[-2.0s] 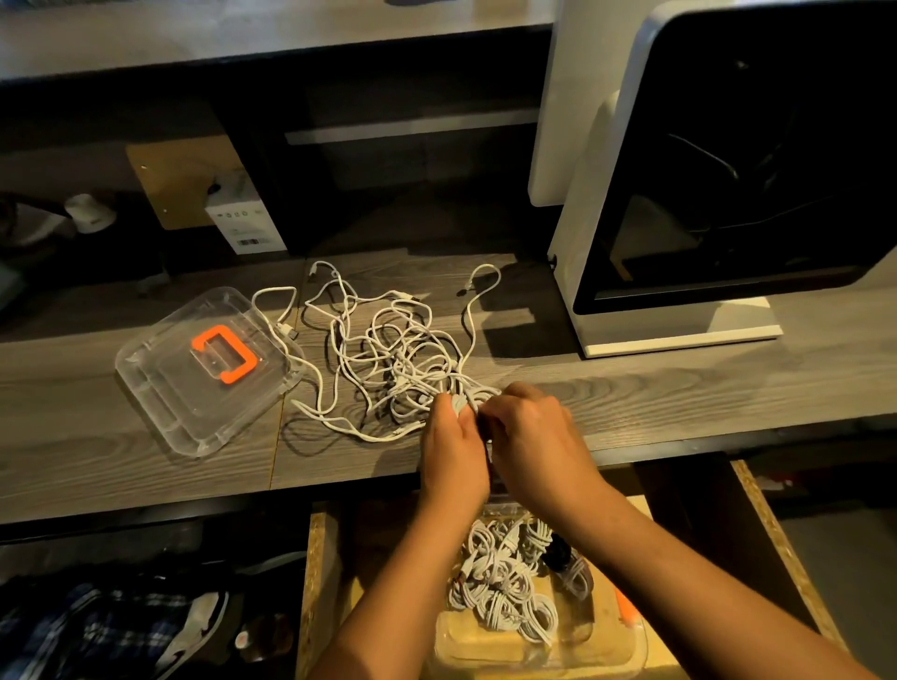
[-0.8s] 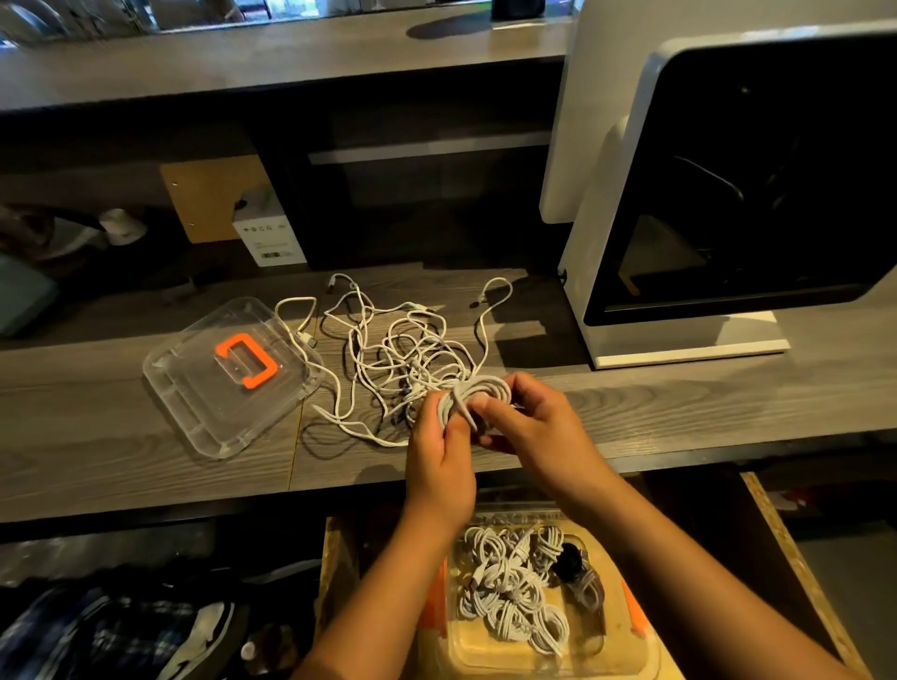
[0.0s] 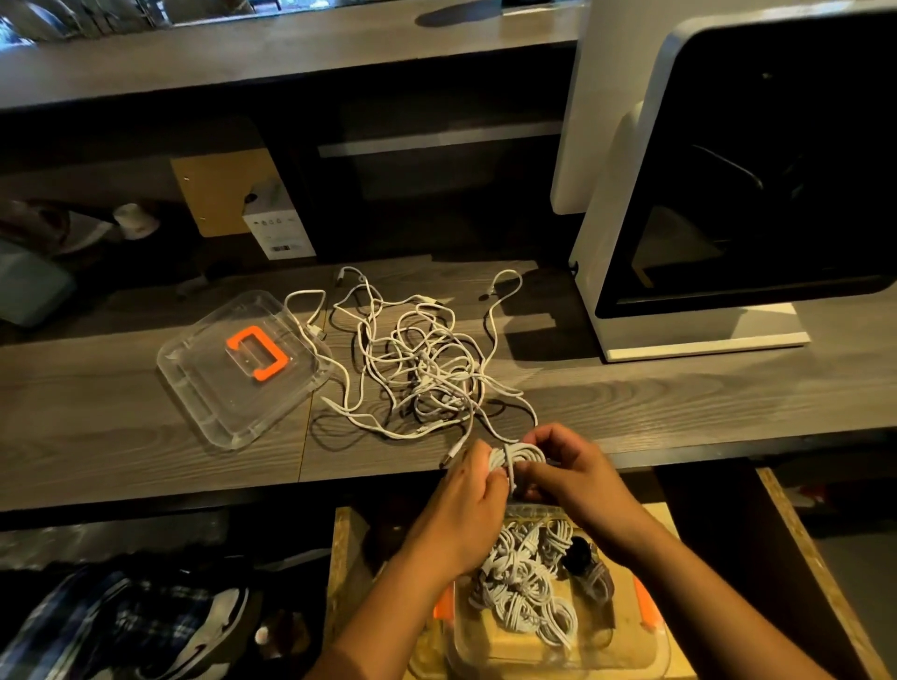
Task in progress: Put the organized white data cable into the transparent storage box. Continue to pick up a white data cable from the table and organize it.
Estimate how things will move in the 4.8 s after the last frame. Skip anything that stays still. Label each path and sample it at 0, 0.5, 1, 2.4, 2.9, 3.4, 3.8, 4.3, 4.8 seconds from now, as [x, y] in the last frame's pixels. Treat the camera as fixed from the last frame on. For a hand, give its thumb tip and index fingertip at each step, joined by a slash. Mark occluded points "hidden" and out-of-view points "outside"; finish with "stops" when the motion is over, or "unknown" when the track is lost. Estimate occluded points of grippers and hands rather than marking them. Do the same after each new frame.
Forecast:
coiled white data cable: [514, 458] [529, 539] [550, 540] stops
white data cable: hidden hidden [477, 413] [511, 392] [533, 355] [544, 344] [532, 400] [551, 367] [536, 369]
left hand: [499, 458]/[501, 467] [511, 537]/[513, 513] [460, 458]/[458, 449] [472, 379]/[478, 362] [452, 377]/[451, 366] [479, 347]/[485, 347] [488, 351]/[500, 345] [472, 360]/[480, 352] [488, 362]/[486, 324]
right hand: [516, 462]/[515, 454] [545, 544]/[536, 528] [517, 454]/[513, 437] [519, 389]/[512, 404] [547, 341]/[539, 366] [553, 308]/[531, 319] [530, 414]/[542, 406] [551, 309]/[548, 329] [519, 359]/[527, 374]

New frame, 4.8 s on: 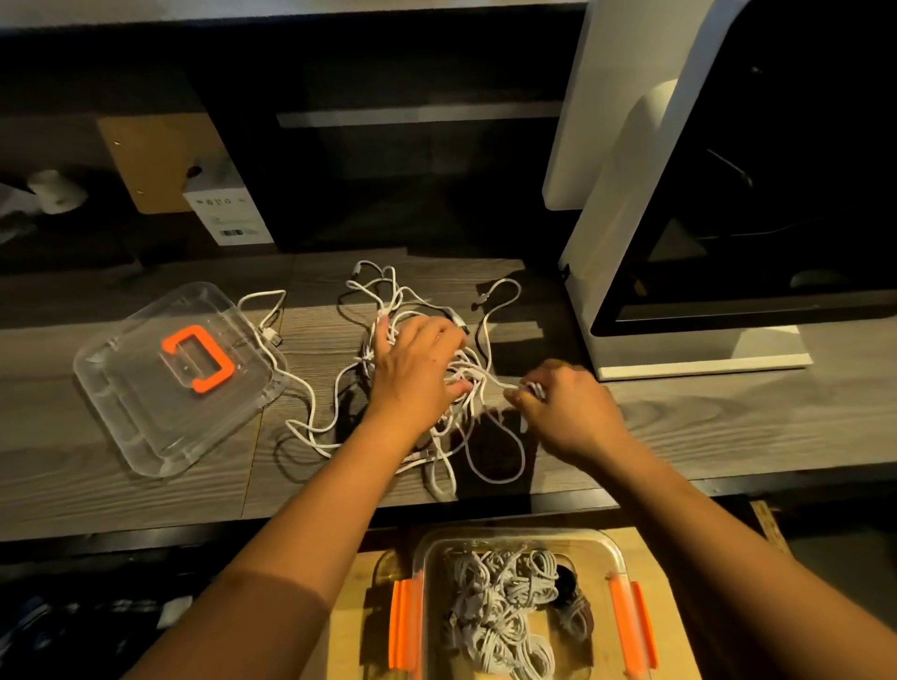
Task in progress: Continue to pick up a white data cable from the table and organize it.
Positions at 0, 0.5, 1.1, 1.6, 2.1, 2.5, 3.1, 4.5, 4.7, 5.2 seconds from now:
white data cable: [523, 391] [542, 343] [547, 410] [549, 424] [536, 439] [565, 411] [533, 427] [573, 439] [576, 422] [577, 453]
left hand: [469, 382]/[467, 338] [506, 370]/[502, 346] [449, 365]/[444, 357] [427, 379]/[427, 377] [415, 354]/[421, 330] [411, 369]/[406, 358] [427, 329]/[419, 336] [401, 357]/[389, 335] [406, 363]/[396, 314] [430, 369]/[434, 344]
right hand: [504, 384]/[513, 400] [547, 318]/[529, 324] [520, 409]/[537, 377] [539, 382]/[510, 383] [488, 442]/[499, 427] [545, 359]/[510, 352] [487, 419]/[493, 434] [563, 362]/[523, 385] [575, 356]/[532, 366] [500, 432]/[505, 374]

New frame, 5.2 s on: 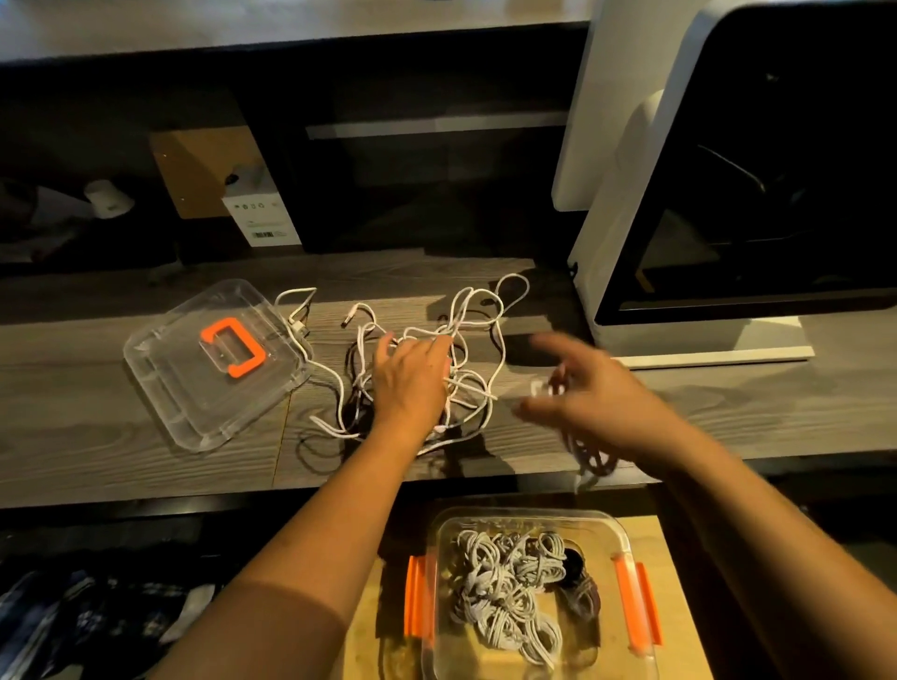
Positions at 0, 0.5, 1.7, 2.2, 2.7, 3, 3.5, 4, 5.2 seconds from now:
white data cable: [580, 428] [584, 428] [572, 420] [517, 466] [515, 478] [550, 453] [528, 446] [515, 458] [499, 450]
left hand: [445, 354]/[449, 333] [500, 424]/[532, 362] [535, 426]/[549, 409] [488, 357]/[497, 394] [483, 397]/[483, 395] [537, 448]/[488, 444] [527, 426]/[549, 393] [519, 367]/[505, 370] [500, 301]/[494, 313]
right hand: [508, 403]/[514, 353] [546, 456]/[562, 456] [590, 421]/[594, 441] [500, 493]/[504, 498] [526, 491]/[530, 512] [559, 453]/[551, 455] [556, 444]/[548, 467] [515, 480]/[502, 474] [520, 499]/[510, 507]

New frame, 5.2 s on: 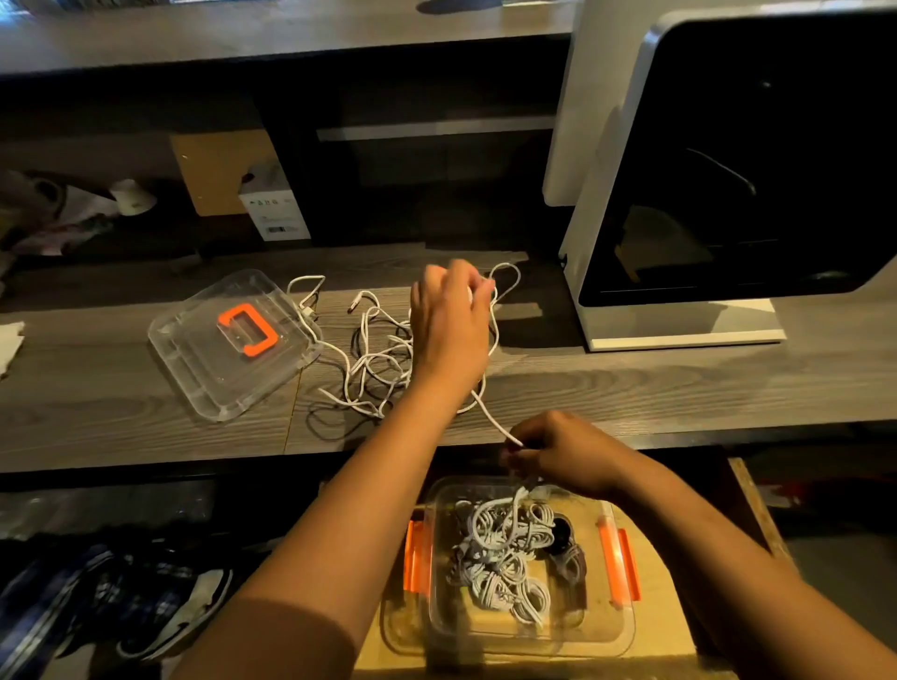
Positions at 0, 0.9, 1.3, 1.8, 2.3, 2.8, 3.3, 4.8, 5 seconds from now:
white data cable: [485, 407] [513, 399] [498, 406] [509, 406] [519, 390] [484, 354] [489, 397] [490, 392] [509, 377]
left hand: [485, 274]/[480, 286] [528, 378]/[551, 364] [501, 292]/[507, 312] [456, 349]/[440, 362] [486, 444]/[475, 410] [452, 267]/[479, 273] [485, 344]/[461, 350] [463, 296]/[466, 306] [482, 289]/[479, 299]
right hand: [503, 452]/[496, 459] [576, 395]/[573, 401] [503, 444]/[495, 449] [556, 411]/[549, 419] [568, 350]/[573, 366] [484, 413]/[492, 440] [541, 380]/[536, 387] [491, 407]/[473, 394] [506, 400]/[507, 376]

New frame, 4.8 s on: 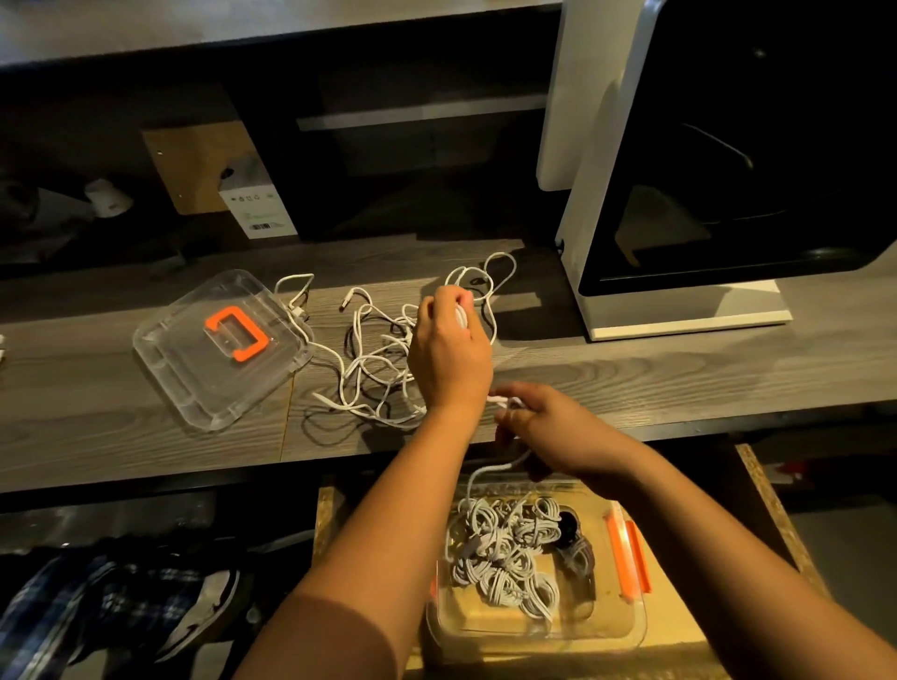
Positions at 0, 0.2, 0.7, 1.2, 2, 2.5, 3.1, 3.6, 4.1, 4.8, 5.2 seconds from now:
white data cable: [491, 393] [510, 376] [483, 362] [491, 384] [522, 366] [502, 340] [501, 379] [506, 374] [452, 366] [476, 389] [498, 393]
left hand: [459, 292]/[463, 302] [478, 285]/[476, 295] [461, 324]/[444, 329] [471, 375]/[468, 363] [506, 347]/[506, 340] [502, 357]/[510, 320] [489, 333]/[493, 329] [471, 399]/[491, 393] [448, 322]/[477, 309] [469, 318]/[455, 317] [467, 419]/[489, 399]
right hand: [493, 408]/[473, 395] [508, 400]/[508, 375] [543, 359]/[528, 371] [513, 407]/[520, 373] [552, 356]/[524, 315] [533, 369]/[512, 369] [512, 391]/[500, 391] [572, 345]/[548, 353] [544, 379]/[528, 394] [529, 402]/[535, 422] [585, 352]/[570, 364]

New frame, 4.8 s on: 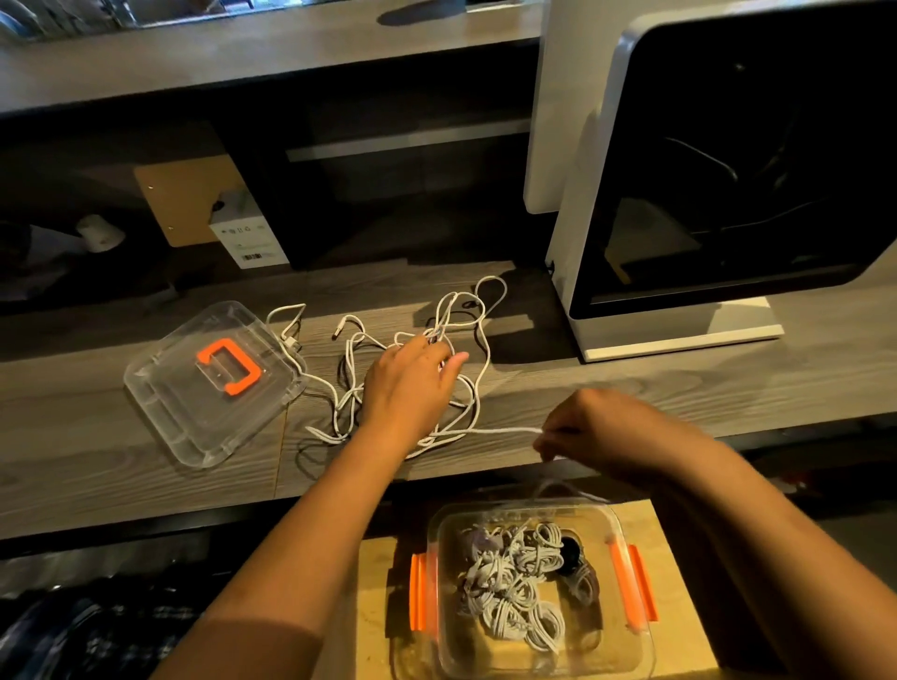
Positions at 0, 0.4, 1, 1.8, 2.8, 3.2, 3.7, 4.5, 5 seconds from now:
white data cable: [469, 421] [492, 423] [462, 403] [428, 403] [488, 461] [507, 424] [513, 476] [526, 465] [542, 439]
left hand: [461, 348]/[447, 346] [463, 450]/[485, 427] [439, 340]/[450, 332] [385, 329]/[381, 314] [514, 478]/[521, 393] [510, 428]/[530, 405] [504, 467]/[497, 477] [493, 454]/[497, 446] [542, 448]/[553, 430]
right hand: [523, 434]/[531, 453] [577, 381]/[563, 394] [478, 452]/[468, 451] [464, 450]/[461, 462] [499, 467]/[486, 435] [510, 419]/[513, 421] [548, 428]/[540, 436] [510, 452]/[519, 437] [515, 399]/[519, 396]

